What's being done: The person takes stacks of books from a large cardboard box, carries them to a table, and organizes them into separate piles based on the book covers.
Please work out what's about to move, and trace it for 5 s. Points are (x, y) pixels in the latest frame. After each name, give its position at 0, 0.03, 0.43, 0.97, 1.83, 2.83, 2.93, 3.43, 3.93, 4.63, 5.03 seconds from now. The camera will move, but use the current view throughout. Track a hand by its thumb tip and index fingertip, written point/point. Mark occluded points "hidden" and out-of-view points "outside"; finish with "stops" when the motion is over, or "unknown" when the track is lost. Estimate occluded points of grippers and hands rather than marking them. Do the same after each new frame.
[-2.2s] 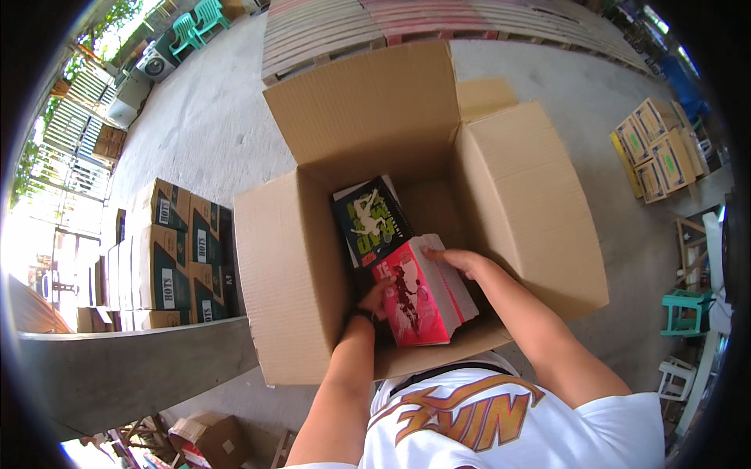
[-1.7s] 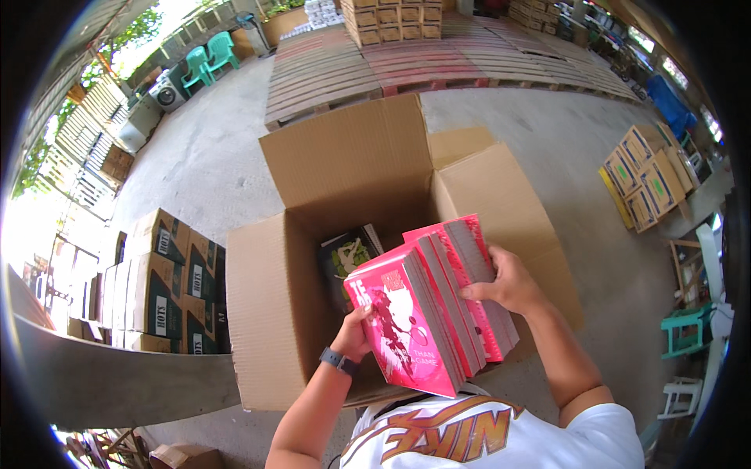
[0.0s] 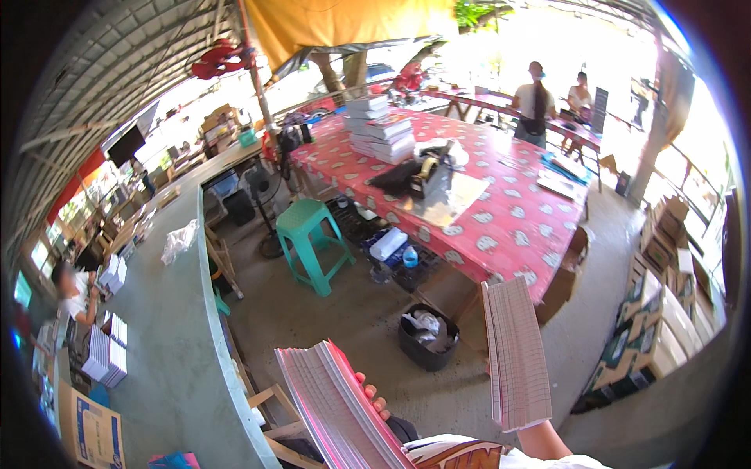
pink notebook bundle: (338, 410) (336, 398) (294, 259) (292, 192) (337, 167) (333, 136) (334, 116) (374, 100) (370, 95) hidden hidden
pink notebook bundle: hidden hidden (413, 248) (390, 156) (377, 104) (374, 104) (374, 104) (374, 104) hidden hidden hidden
left hand: (324, 397)/(360, 376) (321, 387)/(356, 366) (284, 264)/(302, 251) (280, 198)/(293, 191) (333, 172)/(336, 173) (323, 137)/(328, 139) (321, 119)/(330, 119) (382, 102)/(383, 95) (367, 135)/(370, 129) (425, 357)/(448, 374) outside

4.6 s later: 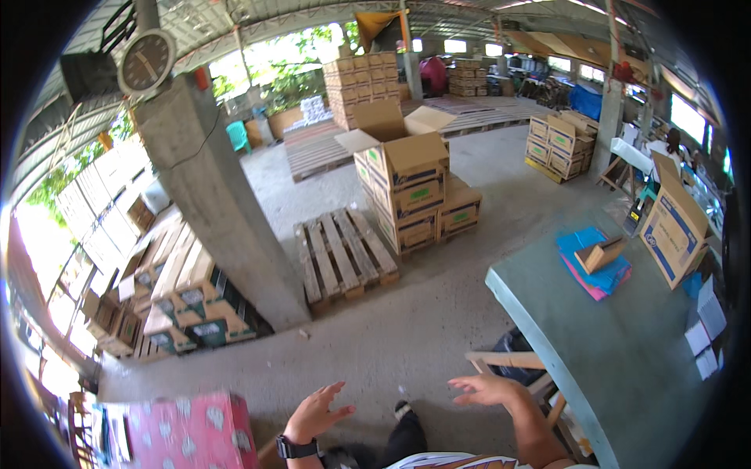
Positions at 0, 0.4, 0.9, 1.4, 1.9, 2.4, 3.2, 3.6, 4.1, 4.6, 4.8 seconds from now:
dark badminton notebook bundle: hidden hidden (382, 153) (382, 153) (378, 161) (379, 170) (389, 170) (388, 132) (364, 144) (367, 168) (361, 187)
dark badminton notebook bundle: hidden hidden hidden hidden hidden hidden (403, 170) (404, 125) (369, 127) (342, 159) (330, 182)
left hand: (354, 408)/(341, 385) (389, 266)/(389, 254) (346, 179)/(341, 171) (377, 141)/(375, 137) (384, 155)/(376, 156) (382, 162)/(371, 163) (379, 170)/(383, 176) (378, 136)/(383, 137) (358, 153)/(355, 152) (378, 184)/(365, 189) (378, 199)/(366, 212)
right hand: (455, 401)/(452, 383) (480, 295)/(486, 287) (416, 167)/(419, 161) (394, 135)/(397, 142) (388, 164)/(381, 175) (393, 170)/(386, 181) (400, 162)/(399, 171) (397, 121)/(401, 122) (369, 124)/(361, 125) (344, 147)/(330, 159) (330, 170)/(317, 186)

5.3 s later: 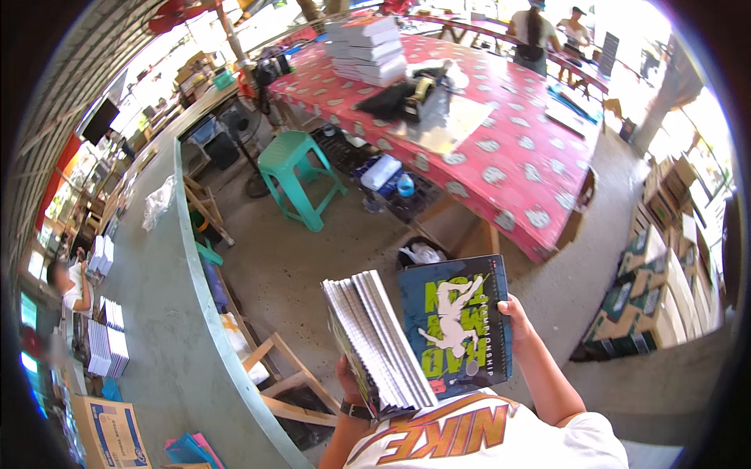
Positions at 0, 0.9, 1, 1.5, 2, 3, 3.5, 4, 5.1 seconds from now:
dark badminton notebook bundle: (375, 342) (281, 79) (304, 64) (331, 115) (384, 128) (450, 116) (443, 103) stops
dark badminton notebook bundle: (455, 325) (343, 132) (344, 123) (334, 138) (404, 150) (431, 138) (396, 92) hidden hidden
green plastic stool: (296, 170) (296, 170) (296, 170) (296, 170) (296, 170) (296, 170) (296, 170) (289, 168) (280, 175)
left hand: (337, 358)/(361, 337) (263, 79)/(286, 72) (282, 66)/(310, 64) (341, 121)/(357, 142) (371, 91)/(397, 110) (418, 115)/(432, 116) (331, 94)/(337, 97) (310, 155)/(306, 151) (323, 163)/(328, 163)
right hand: (501, 306)/(478, 294) (367, 122)/(353, 131) (363, 114)/(354, 123) (363, 112)/(364, 114) (408, 162)/(410, 164) (470, 131)/(465, 138) (426, 67)/(436, 68) (328, 100)/(331, 97) (326, 103)/(333, 95)

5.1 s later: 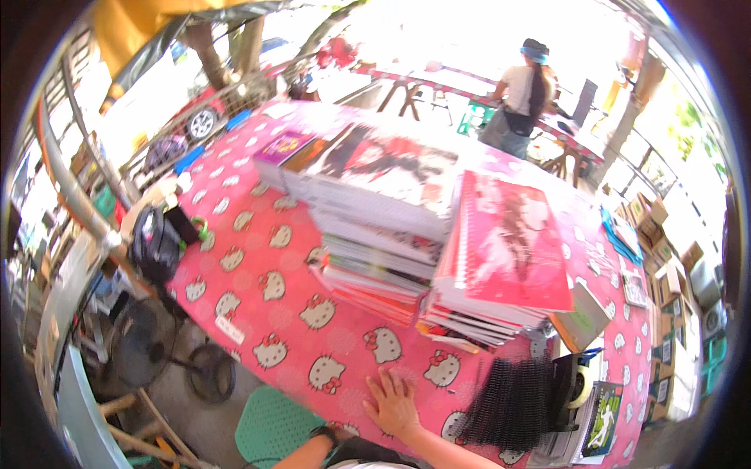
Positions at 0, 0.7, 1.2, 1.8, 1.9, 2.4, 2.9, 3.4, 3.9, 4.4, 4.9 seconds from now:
small wooden book stand: (580, 318) (580, 318) (580, 318) (593, 321) (602, 321) (381, 362) (316, 353) stops
grey and red illustrated notebook: (387, 168) (387, 168) (387, 168) (387, 168) (387, 168) (387, 168) (387, 168) (354, 164) (323, 329) (320, 326) (322, 341)
left hand: (358, 435)/(357, 421) (303, 344)/(292, 327) (318, 348)/(316, 326) (331, 351)/(338, 327) (332, 355)/(337, 331) (316, 331)/(326, 324) (295, 246)/(308, 242) (310, 151)/(319, 138) (287, 306)/(285, 290) (288, 304)/(289, 293) (286, 311)/(302, 287)
right hand: (368, 402)/(374, 377) (371, 402)/(376, 379) (381, 391)/(385, 377) (579, 336)/(579, 335) (593, 333)/(593, 332) (383, 419)/(392, 407) (352, 387)/(358, 380) (380, 385)/(381, 381) (357, 364)/(367, 353) (357, 362)/(361, 351) (335, 386)/(375, 367)

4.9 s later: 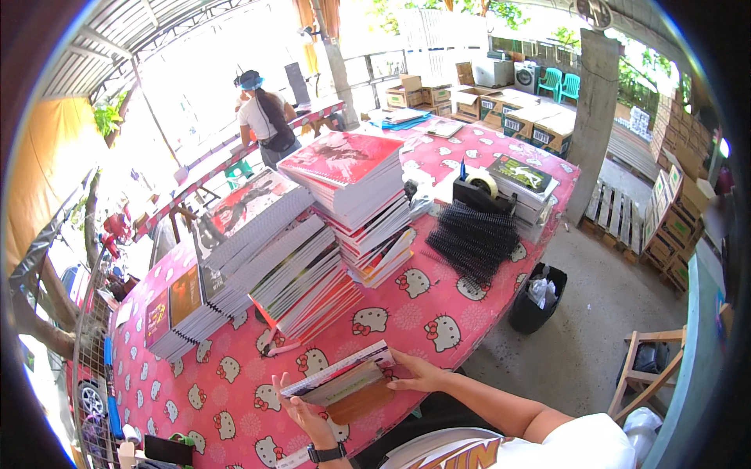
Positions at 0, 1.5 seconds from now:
left hand: (294, 398)/(278, 378) (284, 387)/(298, 377)
right hand: (392, 386)/(385, 344) (592, 131)/(486, 32)

